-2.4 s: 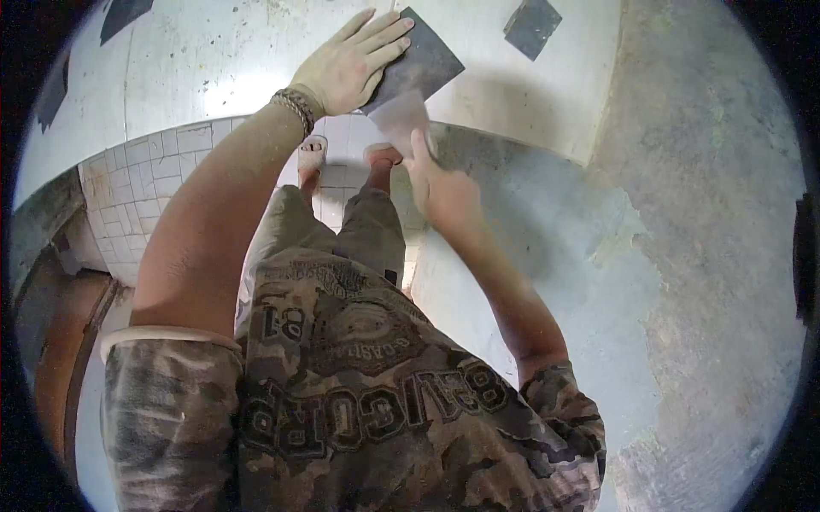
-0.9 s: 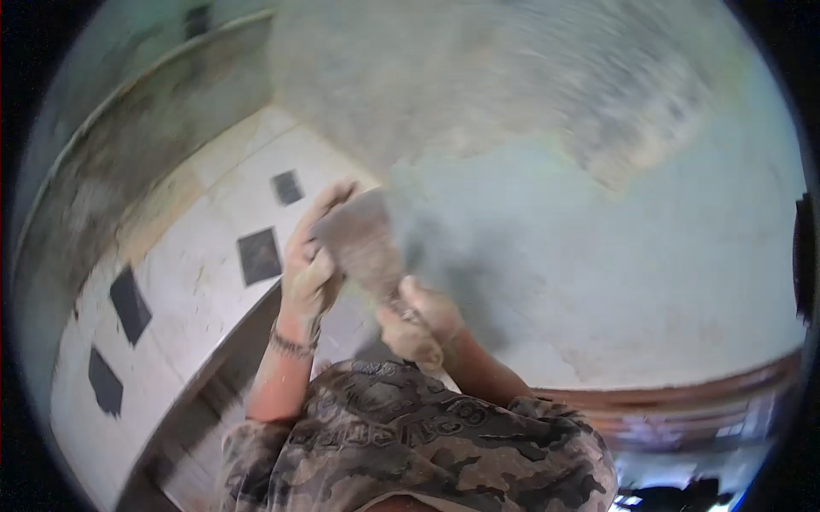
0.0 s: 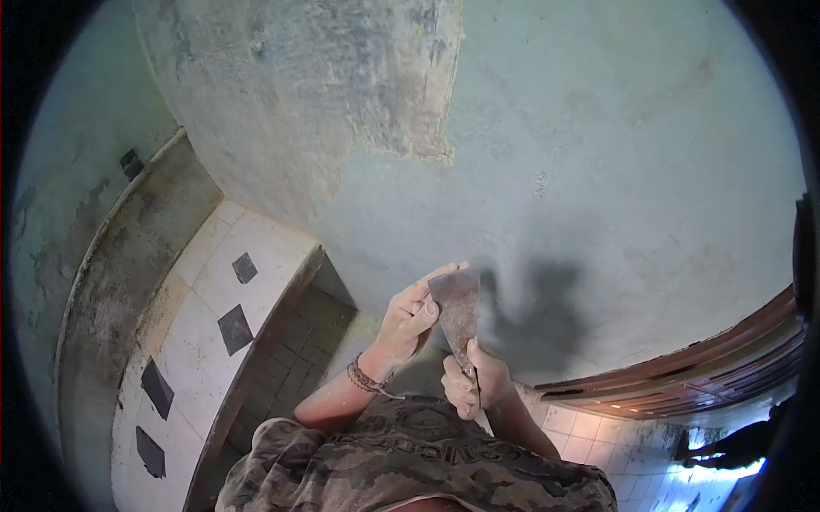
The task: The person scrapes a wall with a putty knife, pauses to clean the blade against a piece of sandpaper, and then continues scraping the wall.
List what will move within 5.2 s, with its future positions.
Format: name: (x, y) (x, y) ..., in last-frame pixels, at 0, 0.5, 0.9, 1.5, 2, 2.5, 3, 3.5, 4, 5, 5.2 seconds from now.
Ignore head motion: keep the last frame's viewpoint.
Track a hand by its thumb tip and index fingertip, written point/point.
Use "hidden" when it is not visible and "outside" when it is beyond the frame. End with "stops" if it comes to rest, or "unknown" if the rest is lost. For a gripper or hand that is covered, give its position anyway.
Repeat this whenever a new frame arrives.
putty knife with wooden handle: (459, 326) (448, 248) (458, 220) (465, 228) (460, 222) (469, 202) (466, 215) (461, 213) (459, 222) (470, 206) (464, 217)
left hand: (437, 301)/(449, 261) (440, 214)/(458, 220) (448, 184)/(471, 207) (461, 197)/(473, 229) (456, 190)/(470, 215) (464, 175)/(473, 209) (461, 176)/(471, 211) (461, 176)/(471, 212) (461, 182)/(469, 218) (467, 156)/(478, 196) (469, 174)/(470, 208)
right hand: (472, 335)/(469, 383) (452, 268)/(428, 275) (454, 252)/(450, 228) (460, 257)/(445, 239) (451, 248)/(435, 238) (456, 233)/(437, 226) (453, 240)/(432, 240) (449, 239)/(429, 243) (460, 256)/(437, 248) (449, 243)/(437, 235) (457, 242)/(436, 239)

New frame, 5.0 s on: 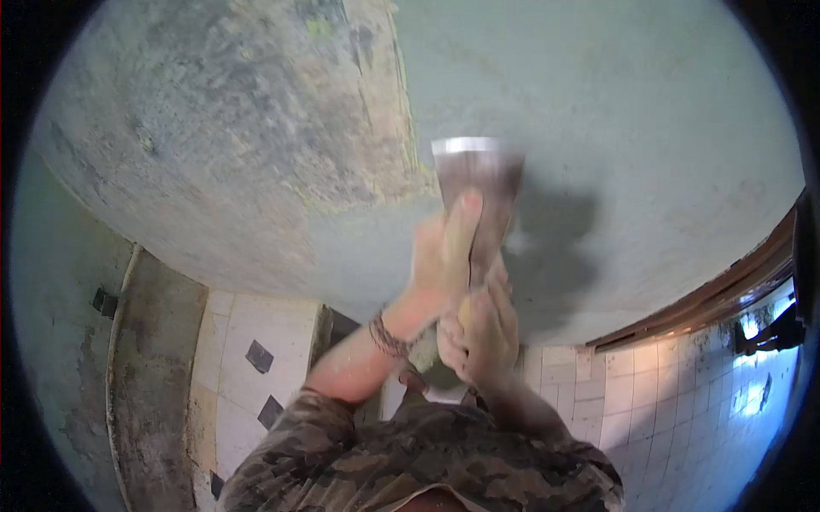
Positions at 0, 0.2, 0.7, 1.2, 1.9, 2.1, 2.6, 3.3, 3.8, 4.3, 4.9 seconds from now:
putty knife with wooden handle: (486, 243) (483, 258) (487, 250) (481, 257) (486, 240) (487, 245) (489, 210) (489, 214) (496, 170) (499, 196) (498, 95)
left hand: (465, 188)/(494, 229) (474, 208)/(483, 241) (477, 197)/(509, 239) (464, 206)/(484, 239) (469, 177)/(502, 236) (472, 181)/(492, 226) (468, 162)/(491, 206) (474, 160)/(489, 212) (470, 114)/(492, 173) (491, 121)/(504, 172) (458, 10)/(500, 105)
right hand: (474, 293)/(454, 285) (485, 293)/(456, 292) (486, 302)/(469, 268) (477, 301)/(458, 272) (478, 296)/(446, 286) (475, 284)/(453, 263) (470, 274)/(450, 258) (475, 275)/(454, 250) (485, 236)/(450, 227) (481, 253)/(463, 207) (498, 179)/(468, 124)

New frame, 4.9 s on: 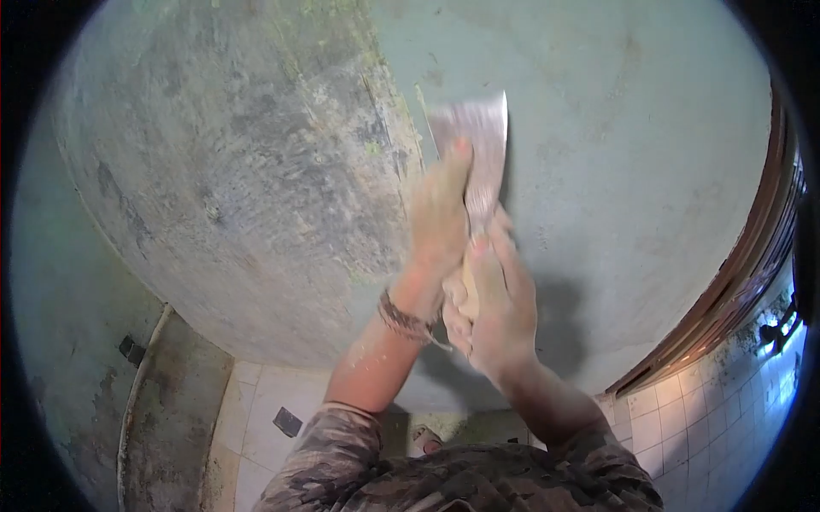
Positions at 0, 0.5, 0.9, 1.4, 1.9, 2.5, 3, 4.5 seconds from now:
putty knife with wooden handle: (482, 192) (472, 169) (460, 126) (466, 160) (447, 87) (489, 325) (481, 300) (462, 304)
left hand: (457, 144)/(485, 197) (446, 115)/(485, 170) (441, 85)/(472, 126) (448, 102)/(464, 150) (429, 48)/(444, 90) (475, 298)/(493, 313) (465, 263)/(478, 268) (455, 260)/(468, 273)
right hand: (486, 238)/(468, 211) (477, 209)/(458, 184) (468, 159)/(450, 133) (460, 197)/(446, 165) (453, 132)/(427, 120) (493, 353)/(476, 347) (484, 333)/(468, 320) (459, 335)/(446, 318)

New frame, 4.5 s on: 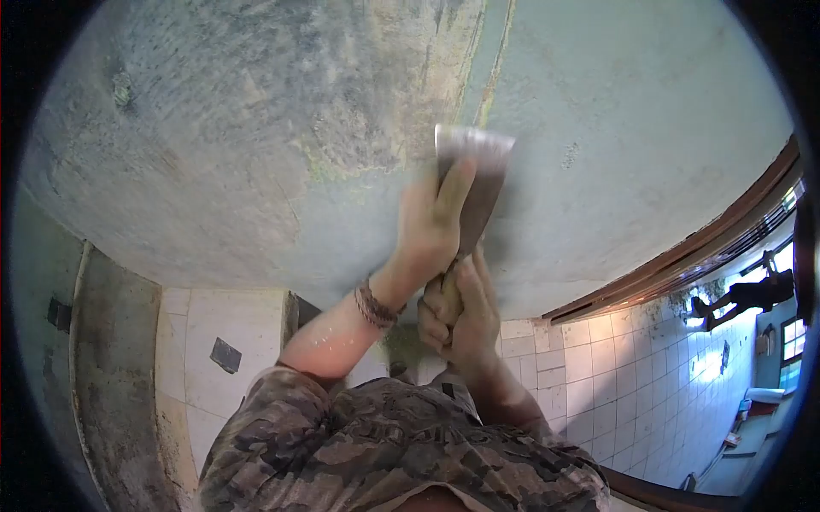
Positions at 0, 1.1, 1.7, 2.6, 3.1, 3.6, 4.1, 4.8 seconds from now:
putty knife with wooden handle: (473, 218) (494, 224) (483, 239) (488, 238) (509, 195) (530, 157) (527, 172) (486, 212)
left hand: (473, 159)/(476, 178) (478, 212)/(498, 185) (504, 208)/(525, 194) (505, 209)/(527, 203) (537, 160)/(551, 154) (556, 122)/(567, 112) (555, 133)/(570, 126) (505, 191)/(518, 185)
right hand: (469, 260)/(447, 234) (500, 254)/(474, 228) (485, 250)/(463, 222) (485, 258)/(471, 228) (508, 220)/(487, 187) (529, 186)/(501, 151) (539, 191)/(504, 171) (490, 237)/(469, 209)

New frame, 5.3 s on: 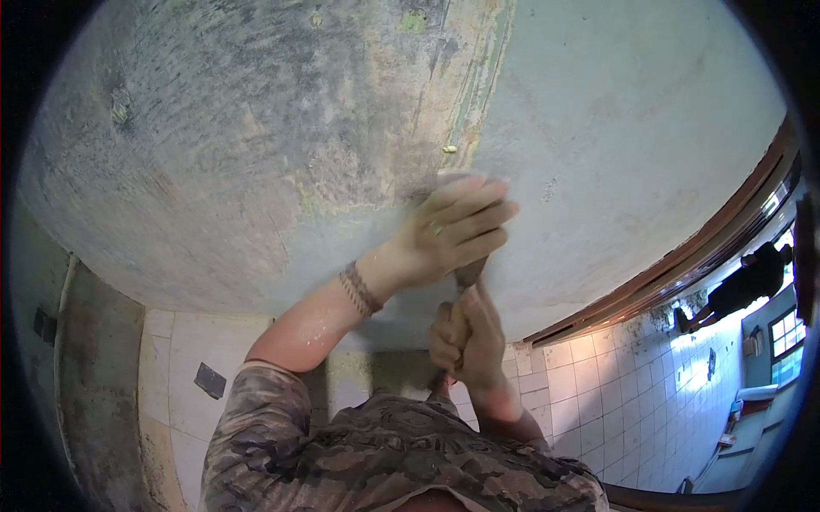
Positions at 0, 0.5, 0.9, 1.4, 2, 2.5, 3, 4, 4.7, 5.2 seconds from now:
putty knife with wooden handle: (469, 270) (482, 250) (495, 221) (495, 235) (526, 192) (518, 199) (556, 142) (563, 103) (567, 67) outside
left hand: (483, 242)/(496, 236) (498, 223)/(505, 217) (514, 192)/(517, 187) (517, 197)/(522, 192) (545, 163)/(559, 149) (541, 165)/(554, 154) (578, 111)/(593, 97) (577, 76)/(592, 62) (588, 37)/(603, 21) unknown
right hand: (473, 286)/(455, 261) (480, 271)/(457, 251) (496, 253)/(471, 235) (510, 254)/(479, 232) (534, 220)/(501, 206) (547, 212)/(508, 209) (581, 175)/(546, 156) (587, 138)/(540, 136) (606, 93)/(553, 80) unknown

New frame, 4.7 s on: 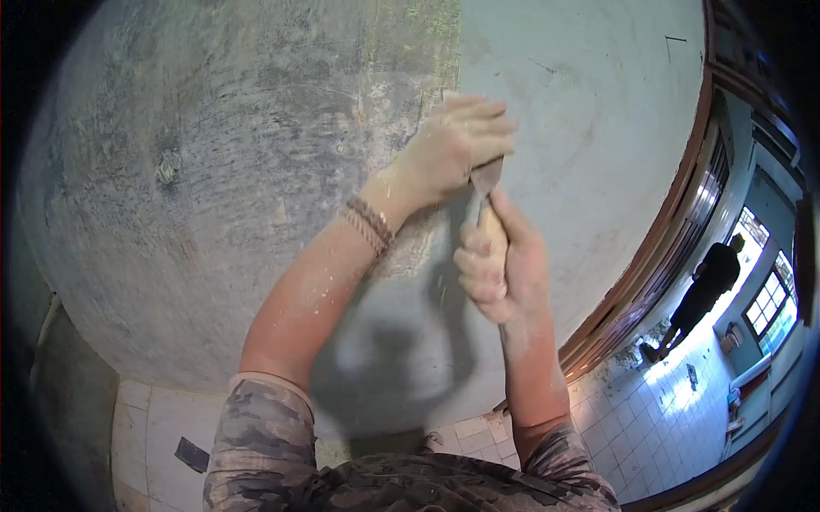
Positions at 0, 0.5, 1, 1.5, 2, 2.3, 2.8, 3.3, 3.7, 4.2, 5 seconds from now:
putty knife with wooden handle: (484, 178) (506, 87) (504, 94) (498, 40) (508, 52) (523, 22) (506, 56) (459, 250) (477, 222) (489, 85) (475, 71)
left hand: (498, 155)/(506, 142) (515, 81)/(526, 68) (510, 83)/(523, 64) (506, 30)/(520, 18) (511, 50)/(528, 37) (516, 20)/(535, 10) (505, 46)/(530, 35) (468, 219)/(484, 203) (474, 199)/(487, 156) (510, 148)/(472, 88) (513, 82)/(510, 113)
right hand: (504, 190)/(476, 189) (526, 96)/(502, 91) (525, 96)/(506, 105) (518, 45)/(497, 54) (534, 58)/(511, 66) (547, 24)/(526, 29) (531, 47)/(510, 56) (466, 265)/(451, 266) (499, 222)/(509, 189) (489, 75)/(477, 30) (460, 49)/(447, 20)

